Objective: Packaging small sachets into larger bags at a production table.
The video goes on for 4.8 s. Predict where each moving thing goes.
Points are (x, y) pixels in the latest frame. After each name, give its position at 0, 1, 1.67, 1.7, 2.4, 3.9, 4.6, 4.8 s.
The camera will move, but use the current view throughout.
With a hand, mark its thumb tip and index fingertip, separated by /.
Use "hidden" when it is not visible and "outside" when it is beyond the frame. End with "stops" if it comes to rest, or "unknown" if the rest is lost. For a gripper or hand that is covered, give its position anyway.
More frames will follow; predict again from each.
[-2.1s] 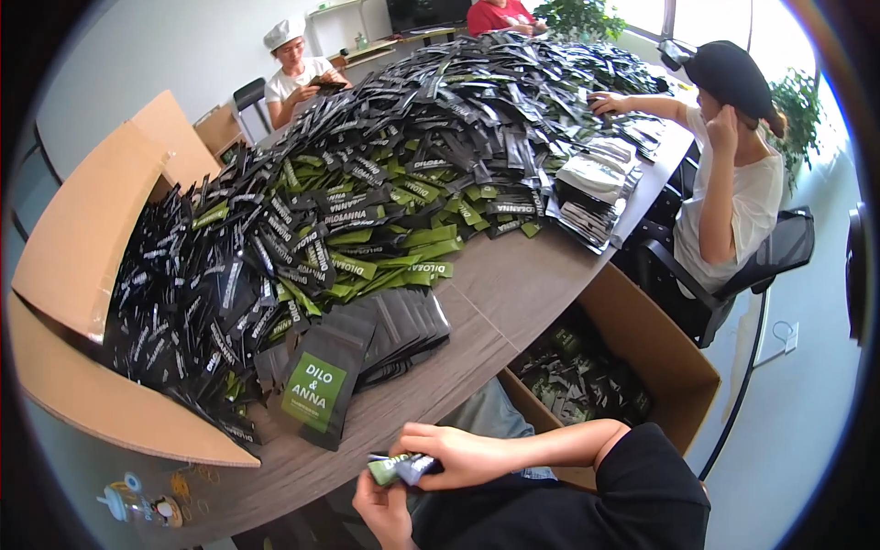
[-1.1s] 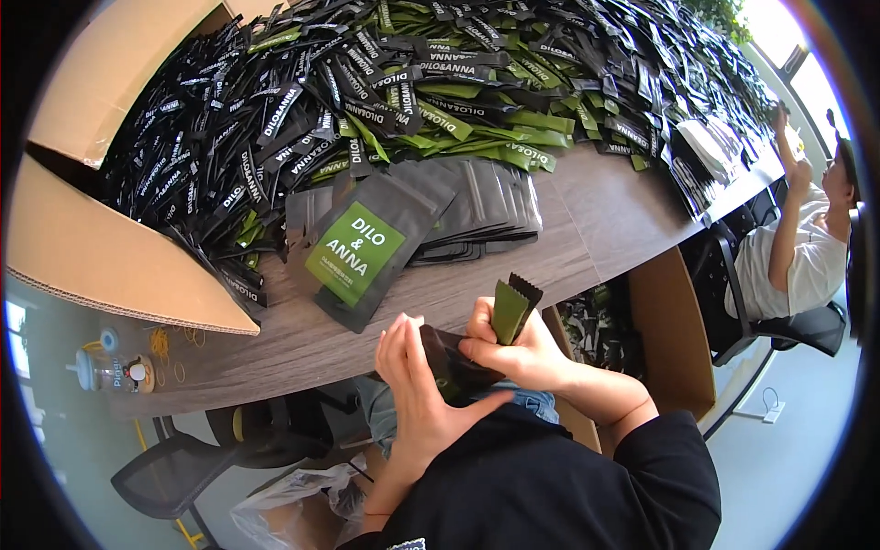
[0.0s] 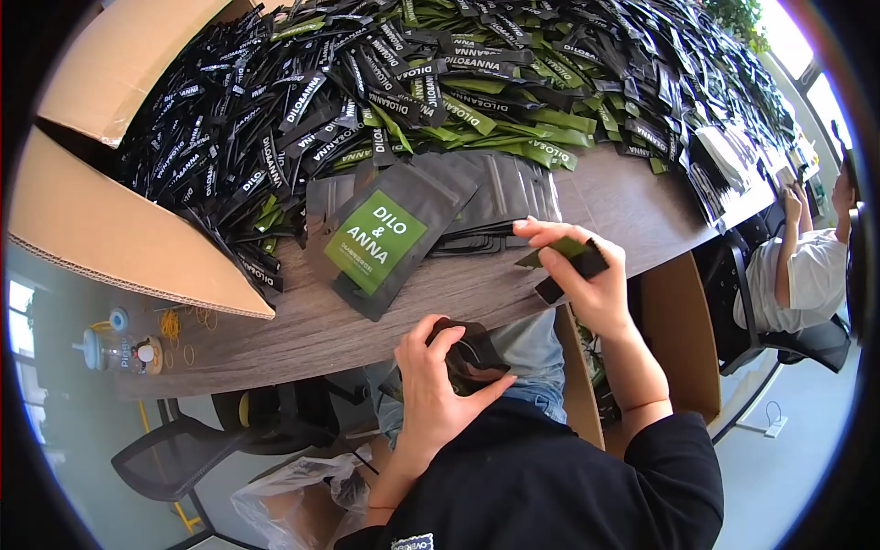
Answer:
black pouch with green label: (467, 357) (461, 403) (513, 349) (517, 348) hidden hidden hidden hidden
black pouch with green label: (386, 234) (386, 234) (386, 234) (386, 234) (364, 233) (408, 358) (420, 392) (427, 389)
pair of green and black sachets: hidden hidden hidden hidden (601, 96) (524, 338) (449, 416) (459, 409)
left hand: (506, 375)/(458, 327) (445, 390)/(445, 373) (487, 381)/(471, 365) (484, 380)/(468, 360) (376, 270)/(379, 234) (443, 394)/(451, 364) (434, 398)/(423, 386) (427, 403)/(428, 389)
right hand: (555, 248)/(538, 241) (490, 382)/(481, 377) (538, 385)/(522, 362) (560, 380)/(541, 353) (626, 79)/(627, 96) (491, 343)/(497, 353) (446, 424)/(455, 404) (460, 416)/(464, 404)

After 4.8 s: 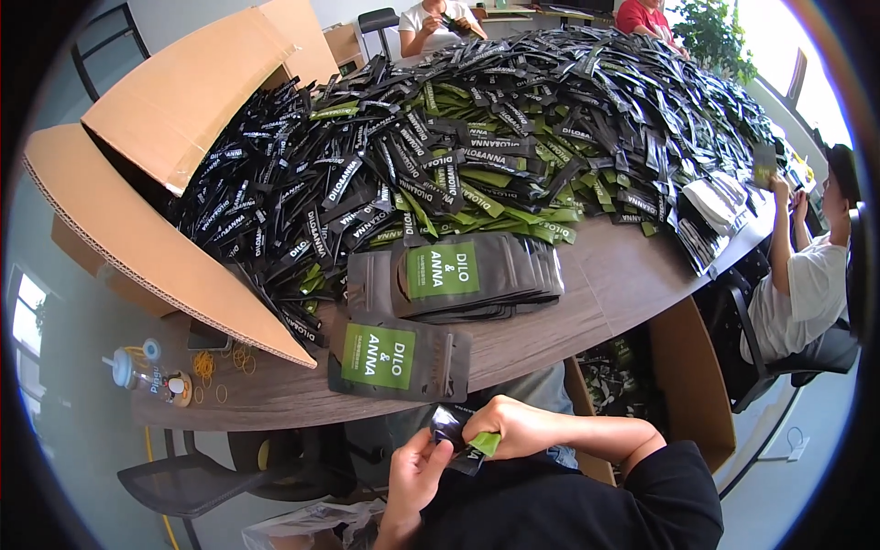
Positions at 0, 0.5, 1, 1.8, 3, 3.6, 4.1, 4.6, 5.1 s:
black pouch with green label: (448, 429) (428, 440) (472, 433) (484, 421) (493, 450) (486, 451) hidden hidden hidden
black pouch with green label: (396, 357) (396, 357) (396, 357) (396, 357) (396, 357) (396, 357) (400, 361) (399, 379) (395, 373)
pair of green and black sachets: (476, 450) (453, 456) (489, 403) (530, 358) hidden hidden hidden hidden hidden
pair of green and black sachets: hidden hidden hidden hidden hidden hidden hidden (596, 204) (573, 178)
left hand: (448, 444)/(449, 433) (463, 452)/(446, 450) (505, 446)/(478, 422) (516, 434)/(468, 391) (486, 445)/(481, 436) (485, 426)/(473, 422) (475, 389)/(444, 366) (454, 381)/(439, 397) (447, 378)/(427, 396)
right hand: (476, 456)/(481, 445) (478, 444)/(447, 420) (471, 429)/(476, 417) (525, 356)/(513, 367) (509, 449)/(510, 438) (503, 429)/(490, 417) (547, 253)/(545, 227) (576, 168)/(580, 174) (553, 169)/(564, 174)

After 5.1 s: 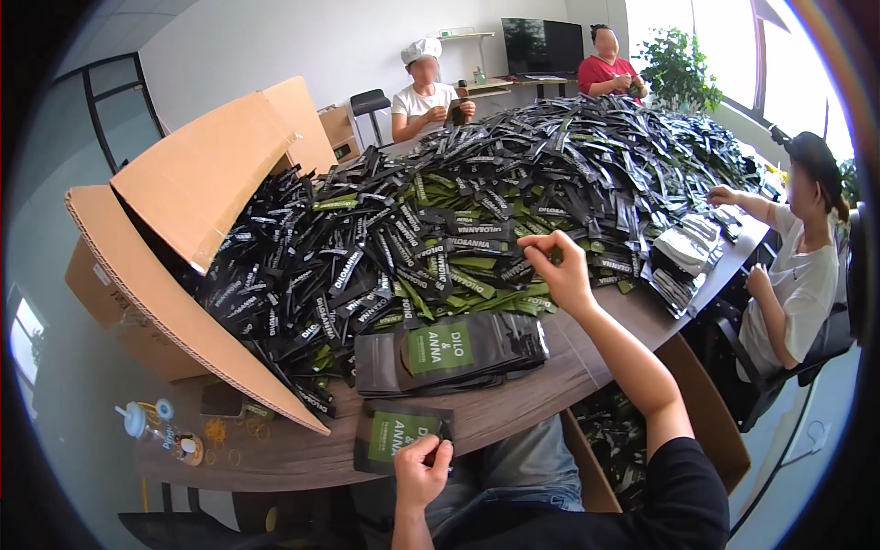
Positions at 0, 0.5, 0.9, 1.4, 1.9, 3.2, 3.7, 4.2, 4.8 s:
black pouch with green label: (401, 439) (400, 442) (436, 462) (434, 467) (479, 487) (471, 468) (474, 475) (487, 489) (483, 480)
pair of green and black sachets: (547, 256) (606, 350) (512, 443) (497, 459) (501, 454) (518, 423) (498, 436) hidden hidden
left hand: (449, 441)/(432, 458) (426, 445)/(423, 460) (478, 456)/(473, 463) (491, 471)/(476, 480) (507, 498)/(489, 485) (507, 468)/(463, 447) (464, 466)/(463, 456) (487, 470)/(473, 469) (478, 452)/(474, 453)
right hand: (529, 250)/(539, 253) (568, 340)/(574, 325) (492, 448)/(505, 441) (491, 478)/(484, 451) (485, 484)/(480, 471) (509, 420)/(490, 418) (506, 432)/(496, 419) (501, 467)/(508, 465) (499, 458)/(492, 448)

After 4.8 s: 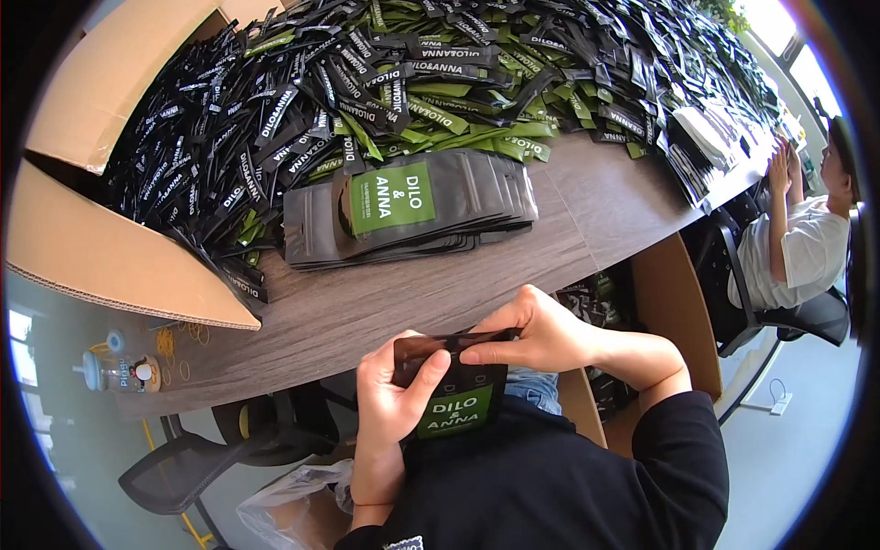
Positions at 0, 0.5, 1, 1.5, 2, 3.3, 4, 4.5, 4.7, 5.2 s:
black pouch with green label: (408, 195) (408, 195) (398, 211) (381, 220) (334, 273) (392, 355) (452, 349) (438, 356) (447, 362) (449, 398)
pair of green and black sachets: hidden hidden hidden (466, 71) (613, 244) (472, 342) (530, 276) (504, 312) (494, 320) hidden
left hand: (444, 350)/(439, 349) (508, 352)/(498, 343) (466, 245)/(434, 209) (416, 219)/(410, 215) (341, 316)/(318, 289) (441, 377)/(417, 369) (489, 361)/(409, 300) (481, 361)/(397, 308) (477, 367)/(404, 314) (445, 375)/(440, 368)
right hand: (471, 361)/(462, 343) (597, 327)/(582, 303) (423, 147)/(397, 118) (488, 52)/(491, 53) (575, 209)/(582, 196) (467, 352)/(453, 328) (525, 270)/(508, 261) (495, 295)/(468, 292) (462, 336)/(444, 326) (493, 370)/(494, 370)

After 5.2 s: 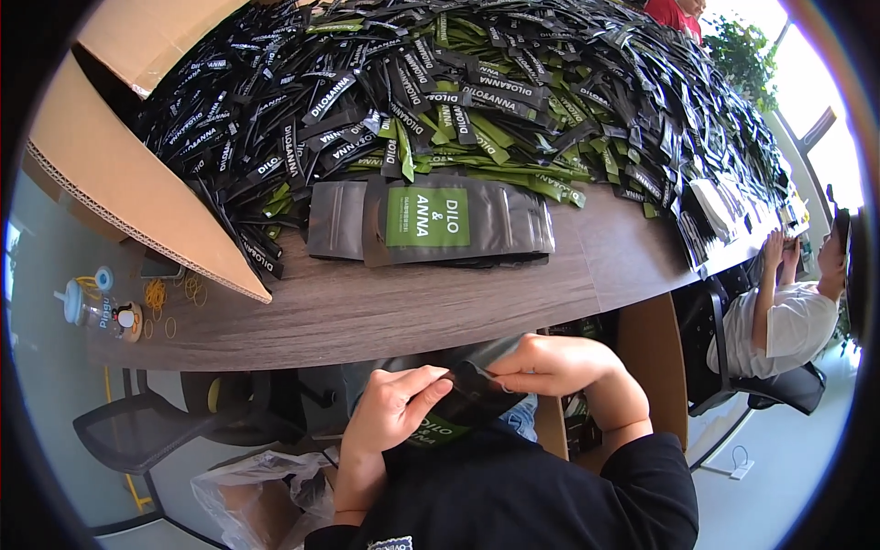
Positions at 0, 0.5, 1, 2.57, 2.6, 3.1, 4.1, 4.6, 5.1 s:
black pouch with green label: (451, 404) (459, 387) hidden hidden hidden hidden hidden hidden hidden
black pouch with green label: (443, 219) (443, 219) (443, 219) (380, 225) (378, 224) (377, 335) (405, 373) (449, 379) (457, 382)
pair of green and black sachets: hidden hidden hidden (661, 119) (672, 126) (611, 265) (471, 345) (517, 356) (515, 332)
left hand: (450, 382)/(446, 374) (462, 369)/(447, 367) (515, 278)/(511, 234) (441, 243)/(430, 247) (437, 241)/(426, 246) (404, 338)/(404, 363) (456, 385)/(434, 390) (497, 420)/(488, 373) (488, 390)/(437, 327)
right hand: (495, 384)/(495, 385) (482, 375)/(475, 357) (551, 225)/(545, 200) (638, 93)/(621, 98) (653, 98)/(638, 106) (593, 244)/(585, 252) (474, 363)/(458, 330) (476, 385)/(485, 369) (498, 333)/(475, 330)

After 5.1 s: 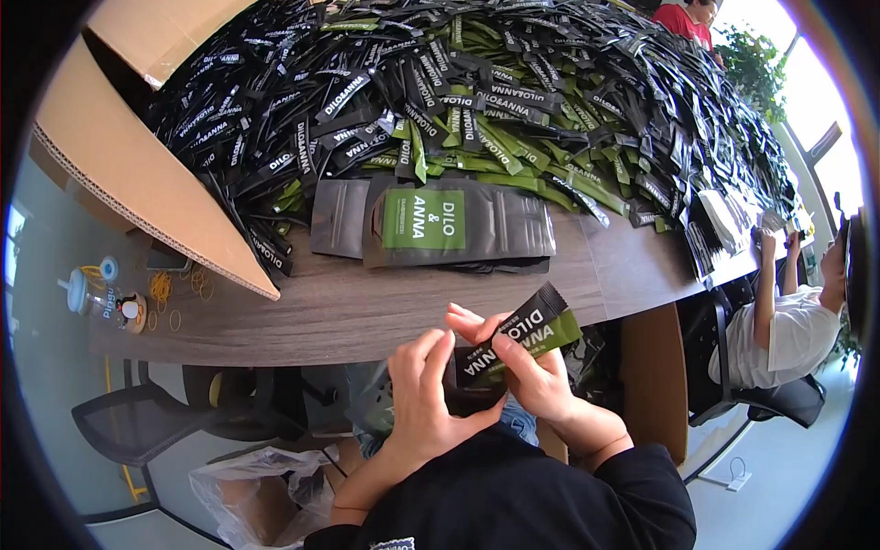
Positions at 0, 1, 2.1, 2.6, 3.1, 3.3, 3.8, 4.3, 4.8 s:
black pouch with green label: (461, 385) (446, 424) hidden hidden hidden hidden hidden hidden hidden
black pouch with green label: (440, 220) (440, 220) (440, 220) (403, 233) (378, 242) (352, 286) (393, 364) (403, 365) (416, 373)
pair of green and black sachets: hidden hidden hidden hidden (589, 183) (606, 181) (619, 309) (480, 355) (485, 372)
left hand: (491, 394)/(443, 331) (448, 389)/(446, 383) (512, 337)/(504, 304) (466, 256)/(463, 235) (429, 267)/(429, 246) (407, 294)/(400, 299) (436, 372)/(432, 382) (475, 384)/(452, 387) (459, 387)/(445, 393)
right hand: (503, 338)/(480, 334) (485, 409)/(492, 405) (589, 378)/(566, 339) (580, 188)/(574, 163) (595, 196)/(594, 179) (603, 189)/(610, 189) (596, 284)/(584, 291) (447, 380)/(465, 357) (474, 365)/(479, 351)

